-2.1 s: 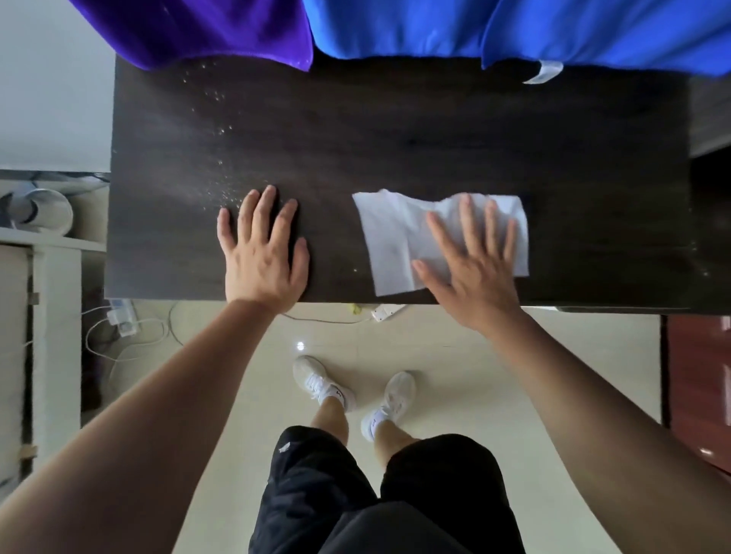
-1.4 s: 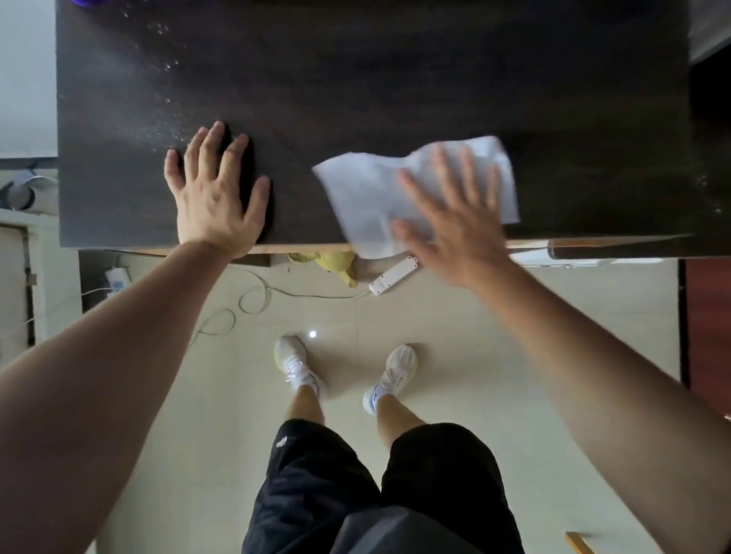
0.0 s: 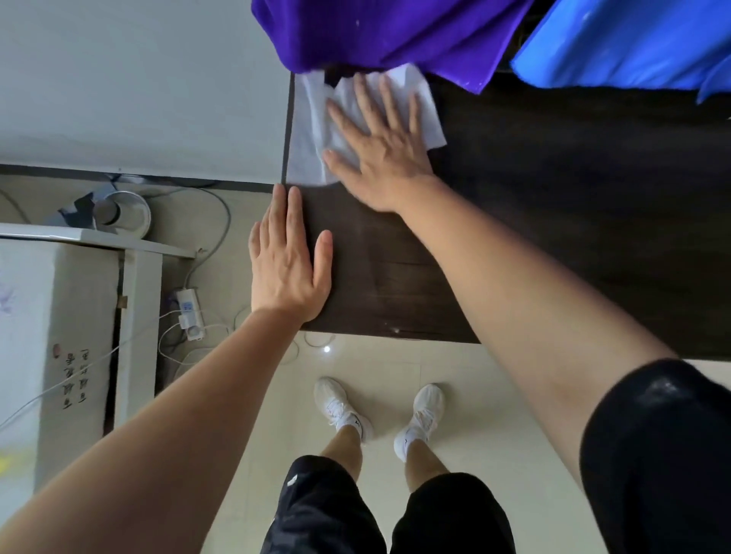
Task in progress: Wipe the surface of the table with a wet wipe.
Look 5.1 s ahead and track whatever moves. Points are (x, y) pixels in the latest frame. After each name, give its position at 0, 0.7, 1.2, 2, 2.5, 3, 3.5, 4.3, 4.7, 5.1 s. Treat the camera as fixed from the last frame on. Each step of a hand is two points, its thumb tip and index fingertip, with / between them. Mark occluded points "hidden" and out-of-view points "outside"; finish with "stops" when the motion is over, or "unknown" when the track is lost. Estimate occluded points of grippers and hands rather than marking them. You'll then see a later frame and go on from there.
white wet wipe: (360, 123) (323, 119) (469, 129) (337, 282) (310, 224) (599, 269) (656, 318) outside outside outside
left hand: (324, 230)/(291, 193) (320, 230)/(289, 194) (323, 230)/(296, 196) (250, 232)/(254, 210) (196, 214)/(194, 185) (394, 225)/(378, 178) (618, 254)/(598, 203) (630, 267)/(621, 218) (626, 266)/(616, 216) (637, 265)/(614, 218)
right hand: (328, 153)/(335, 101) (291, 153)/(284, 100) (437, 149)/(460, 101) (311, 319)/(306, 267) (258, 261)/(259, 210) (578, 275)/(606, 240) (660, 338)/(678, 301) (721, 316)/outside outside outside

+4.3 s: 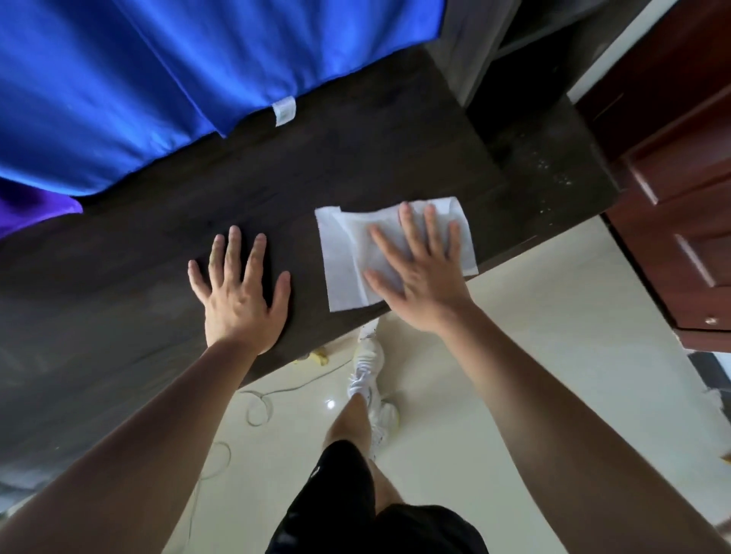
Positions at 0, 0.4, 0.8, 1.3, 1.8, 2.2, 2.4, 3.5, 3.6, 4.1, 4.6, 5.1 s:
white wet wipe: (394, 249) (397, 188) (407, 188) (499, 196) (595, 123) (567, 189) (543, 174) (546, 166) (522, 138) (529, 160) (518, 158) (480, 153)
left hand: (282, 274)/(257, 238) (282, 273)/(257, 238) (289, 269)/(258, 240) (478, 233)/(445, 209) (576, 214)/(551, 195) (532, 235)/(500, 217) stops
right hand: (374, 271)/(381, 221) (384, 205)/(390, 157) (398, 211)/(391, 164) (524, 191)/(505, 174) (631, 119)/(602, 113) (567, 206)/(551, 183) (541, 196)/(523, 168) (549, 191)/(529, 167) (518, 158)/(502, 133) (536, 183)/(512, 161) (521, 187)/(499, 165) (475, 193)/(454, 176)

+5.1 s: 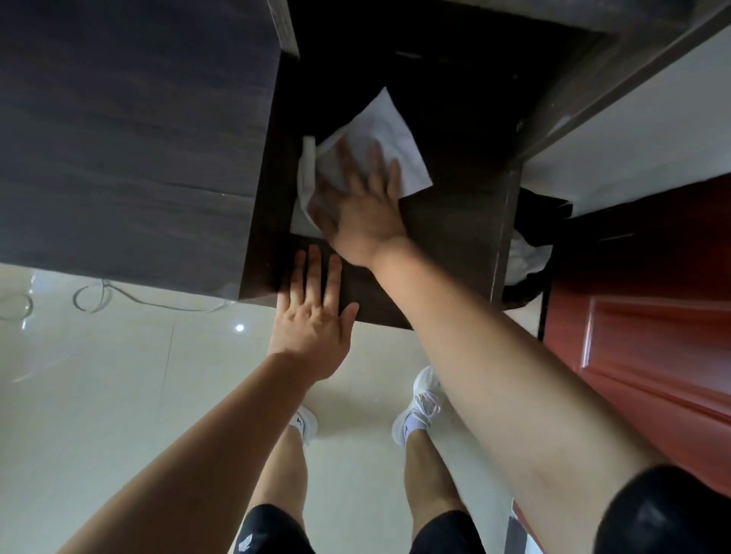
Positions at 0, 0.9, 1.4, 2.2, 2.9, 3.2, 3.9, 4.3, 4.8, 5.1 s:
white wet wipe: (360, 166) (361, 219) (411, 277) (391, 182) (416, 213) (441, 285) outside outside outside outside
left hand: (351, 303)/(327, 261) (291, 350)/(264, 312) (266, 340)/(256, 297) (281, 334)/(267, 301) (334, 336)/(333, 297) (332, 345)/(337, 306) (271, 164)/(271, 75) (283, 206)/(264, 111) (287, 193)/(265, 105) (284, 198)/(264, 105)
right hand: (315, 209)/(315, 172) (315, 252)/(322, 211) (371, 301)/(386, 266) (353, 209)/(365, 174) (377, 239)/(392, 201) (432, 309)/(434, 299) outside outside outside outside

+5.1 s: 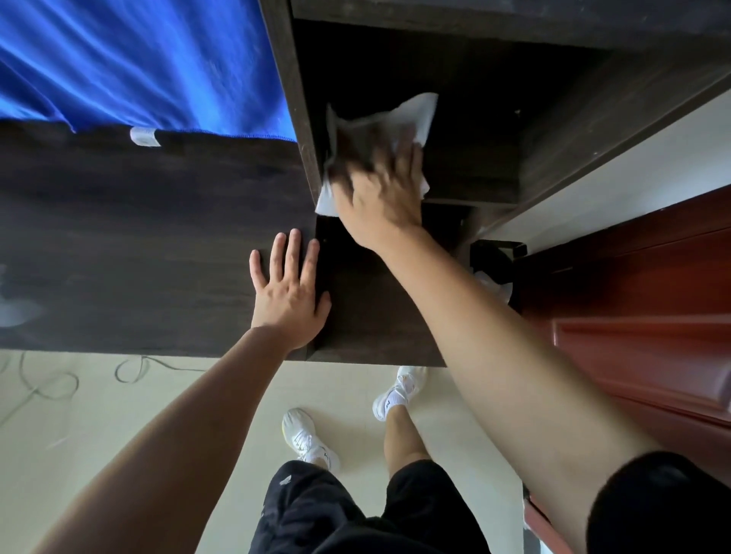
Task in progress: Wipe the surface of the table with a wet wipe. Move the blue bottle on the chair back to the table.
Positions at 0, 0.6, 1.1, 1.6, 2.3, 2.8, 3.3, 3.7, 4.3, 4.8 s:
white wet wipe: (375, 154) (379, 161) (440, 153) (437, 160) (454, 170) (420, 171) (533, 331) (534, 310) (541, 312) hidden
left hand: (323, 293)/(308, 243) (323, 296)/(308, 242) (323, 299)/(308, 242) (338, 293)/(316, 242) (340, 287)/(318, 242) (338, 290)/(315, 243) (420, 346)/(416, 295) (475, 326)/(472, 288) (502, 325)/(503, 281) outside
right hand: (339, 177)/(343, 144) (337, 186)/(351, 148) (399, 161)/(429, 127) (402, 174)/(427, 142) (421, 172)/(451, 142) (406, 192)/(405, 179) (531, 334)/(528, 319) (528, 317)/(527, 304) (582, 321)/(601, 312) outside

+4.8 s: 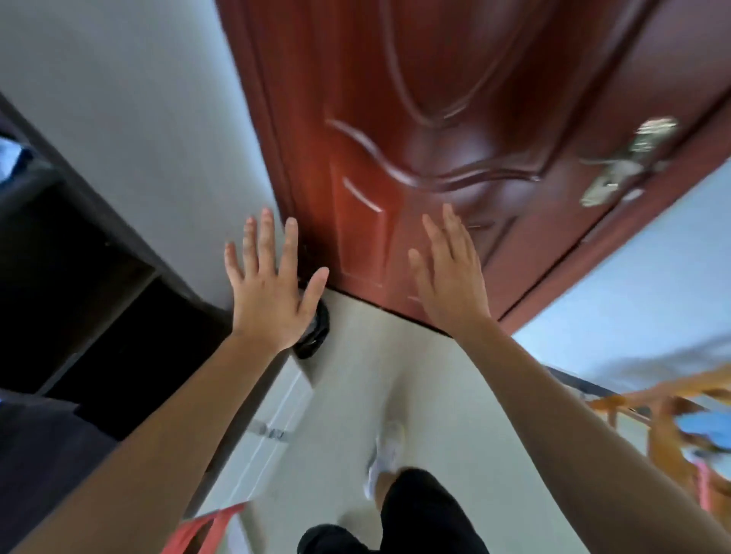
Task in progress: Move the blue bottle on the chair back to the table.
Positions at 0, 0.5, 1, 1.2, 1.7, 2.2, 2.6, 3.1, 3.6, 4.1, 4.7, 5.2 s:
blue bottle with flat cap: (702, 425) (702, 425) (702, 425) (702, 425) (702, 425) (702, 425) outside outside outside outside outside outside
left hand: (321, 269)/(289, 225) outside outside outside outside outside/(729, 411) outside outside unknown
right hand: (414, 252)/(429, 218) outside outside outside outside outside outside outside unknown

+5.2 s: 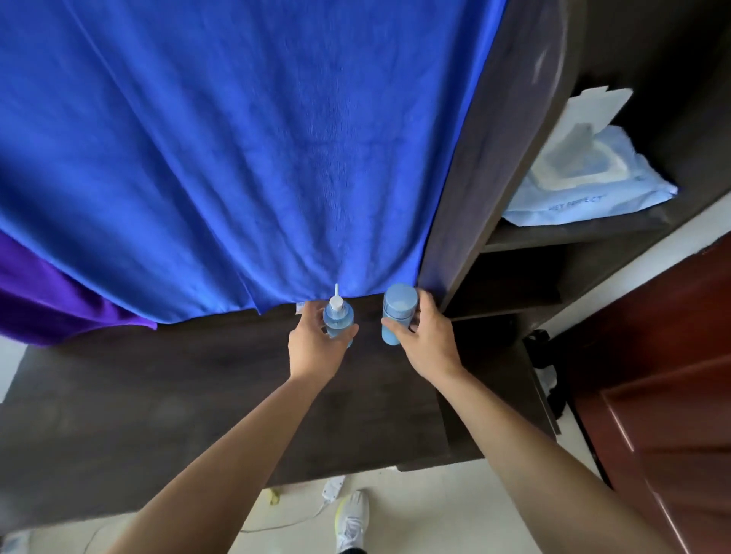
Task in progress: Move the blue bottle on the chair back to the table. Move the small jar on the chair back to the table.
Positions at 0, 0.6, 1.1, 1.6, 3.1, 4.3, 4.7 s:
blue pump bottle: (338, 318) (346, 304) (352, 306) stops
left hand: (356, 326)/(333, 311) (362, 313)/(339, 297) (394, 354)/(381, 312) outside unknown
right hand: (381, 322)/(404, 297) (379, 309)/(404, 289) (463, 366)/(480, 333) unknown

